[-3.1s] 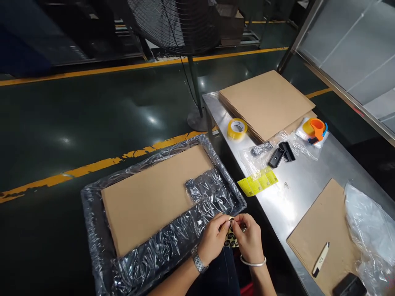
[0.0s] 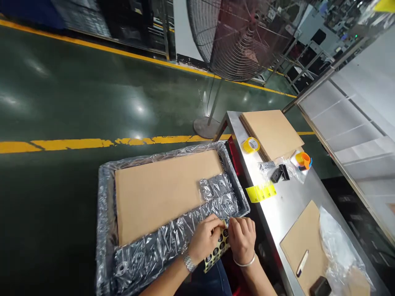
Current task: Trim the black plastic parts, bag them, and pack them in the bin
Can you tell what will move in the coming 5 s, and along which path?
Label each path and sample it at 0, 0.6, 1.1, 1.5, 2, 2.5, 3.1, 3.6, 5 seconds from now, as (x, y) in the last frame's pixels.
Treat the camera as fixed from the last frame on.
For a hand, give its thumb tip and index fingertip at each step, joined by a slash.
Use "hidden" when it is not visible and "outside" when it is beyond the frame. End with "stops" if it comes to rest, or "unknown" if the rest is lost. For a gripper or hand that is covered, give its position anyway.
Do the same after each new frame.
sheet of round black stickers: (217, 249) (258, 231) (261, 224) (252, 216) (250, 206) (253, 210) (255, 210) (255, 210) (259, 213)
yellow label strip: (261, 192) (261, 192) (261, 192) (261, 192) (265, 194) (267, 195) (269, 195) stops
round black sticker: hidden hidden hidden (273, 199) (270, 197) (263, 201) (261, 201) hidden (267, 198)
left hand: (221, 225)/(227, 232) (260, 208)/(258, 215) (265, 208)/(264, 214) (257, 199)/(254, 202) (259, 195)/(255, 197) (263, 199)/(259, 203) stops
right hand: (233, 224)/(229, 221) (263, 214)/(262, 208) (266, 211)/(266, 213) (272, 200)/(271, 204) (270, 197)/(268, 200) (263, 202)/(262, 205) (261, 201)/(260, 204) (260, 201)/(259, 204) (272, 205)/(273, 200)

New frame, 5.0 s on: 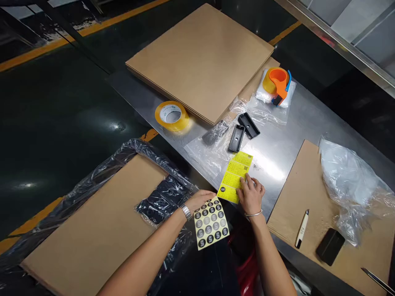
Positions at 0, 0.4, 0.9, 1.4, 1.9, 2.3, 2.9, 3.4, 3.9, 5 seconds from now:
sheet of round black stickers: (210, 224) (211, 227) (216, 226) (217, 237) (214, 233) (216, 234) (219, 238) (218, 240) (216, 238) hidden
left hand: (218, 195)/(218, 200) (216, 203)/(213, 207) (218, 208)/(218, 212) (214, 219)/(216, 221) (215, 217)/(216, 221) (216, 218)/(215, 225) (221, 221)/(222, 223) (220, 228)/(214, 241) (218, 215)/(216, 224) (227, 204)/(229, 206)
right hand: (240, 189)/(241, 179) (242, 186)/(244, 177) (231, 210)/(229, 199) (223, 217)/(222, 221) (220, 220)/(219, 222) (222, 220)/(221, 223) (227, 220)/(224, 216) (224, 226)/(219, 225) (226, 220)/(224, 222) (232, 174)/(232, 177)

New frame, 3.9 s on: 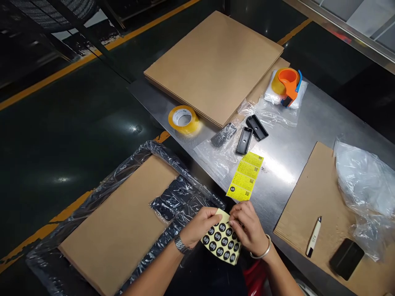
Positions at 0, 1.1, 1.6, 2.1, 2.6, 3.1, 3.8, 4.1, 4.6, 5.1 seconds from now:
sheet of round black stickers: (222, 238) hidden hidden (235, 208) (224, 208) (225, 212) (243, 214) (243, 214) (244, 215) (237, 209)
left hand: (225, 217)/(223, 225) (234, 206)/(236, 208) (234, 206)/(235, 209) (230, 196)/(234, 204) (226, 195)/(228, 188) (226, 197)/(228, 187) (237, 200)/(242, 198) (236, 200)/(242, 202) (238, 200)/(240, 207) (232, 197)/(237, 200)
right hand: (233, 221)/(231, 224) (239, 176)/(240, 179) (238, 175)/(238, 177) (241, 175)/(241, 175) (230, 202)/(227, 200) (233, 206)/(229, 204) (242, 166)/(243, 168) (241, 165)/(242, 167) (241, 163)/(247, 161) (250, 172)/(249, 172)

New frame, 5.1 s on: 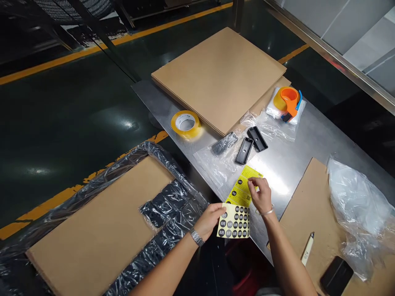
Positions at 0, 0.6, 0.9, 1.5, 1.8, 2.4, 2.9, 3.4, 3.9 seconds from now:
sheet of round black stickers: (234, 221) (233, 215) (232, 223) (233, 222) (242, 234) (242, 238) (242, 241) (219, 220) (181, 187)
yellow label strip: (244, 187) (244, 187) (244, 187) (244, 187) (244, 187) (244, 187) (244, 187) (239, 195) (247, 206)
round black sticker: hidden hidden hidden hidden (248, 181) (246, 171) stops
left hand: (230, 208)/(234, 211) (232, 210)/(232, 196) (232, 213)/(233, 195) (232, 213)/(236, 196) (236, 216)/(241, 201) (236, 220)/(239, 204) (237, 222)/(239, 203) (207, 208)/(213, 206) (171, 187)/(173, 177)
right hand: (248, 183)/(248, 182) (233, 219)/(230, 217) (234, 220)/(232, 218) (235, 222)/(233, 225) (251, 181)/(250, 185) (248, 170)/(248, 172) (247, 169)/(251, 168) (242, 170)/(240, 169) (219, 171)/(217, 160)

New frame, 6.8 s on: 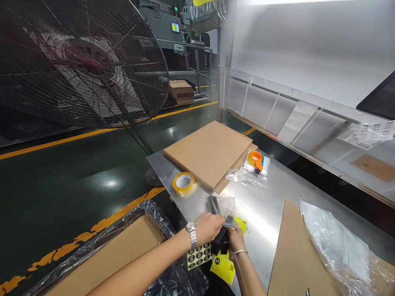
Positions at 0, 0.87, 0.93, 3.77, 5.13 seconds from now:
sheet of round black stickers: (199, 256) (187, 256) (187, 256) (233, 190) (226, 187)
pair of black plastic parts: (219, 248) (226, 238) (226, 240) (280, 178) (280, 178)
clear plastic bag with a black part: (222, 211) (229, 233) (229, 237) (283, 178) (283, 178)
left hand: (222, 226)/(221, 229) (215, 223)/(213, 232) (217, 229)/(215, 238) (185, 243)/(184, 242) (214, 187)/(216, 189)

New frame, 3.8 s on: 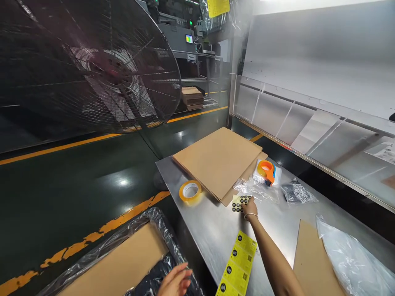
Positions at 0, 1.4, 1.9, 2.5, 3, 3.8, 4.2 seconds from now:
sheet of round black stickers: (241, 203) (234, 199) (238, 206) stops
yellow label strip: (238, 266) (238, 266) (238, 272) outside hidden hidden hidden
round black sticker: (239, 238) (239, 238) (239, 238) outside outside hidden hidden
left hand: (189, 266)/(188, 263) (221, 199)/(223, 201) (231, 273)/(235, 255) outside unknown
right hand: (245, 201)/(248, 199) (237, 198)/(244, 194) (250, 253)/(250, 246) outside unknown

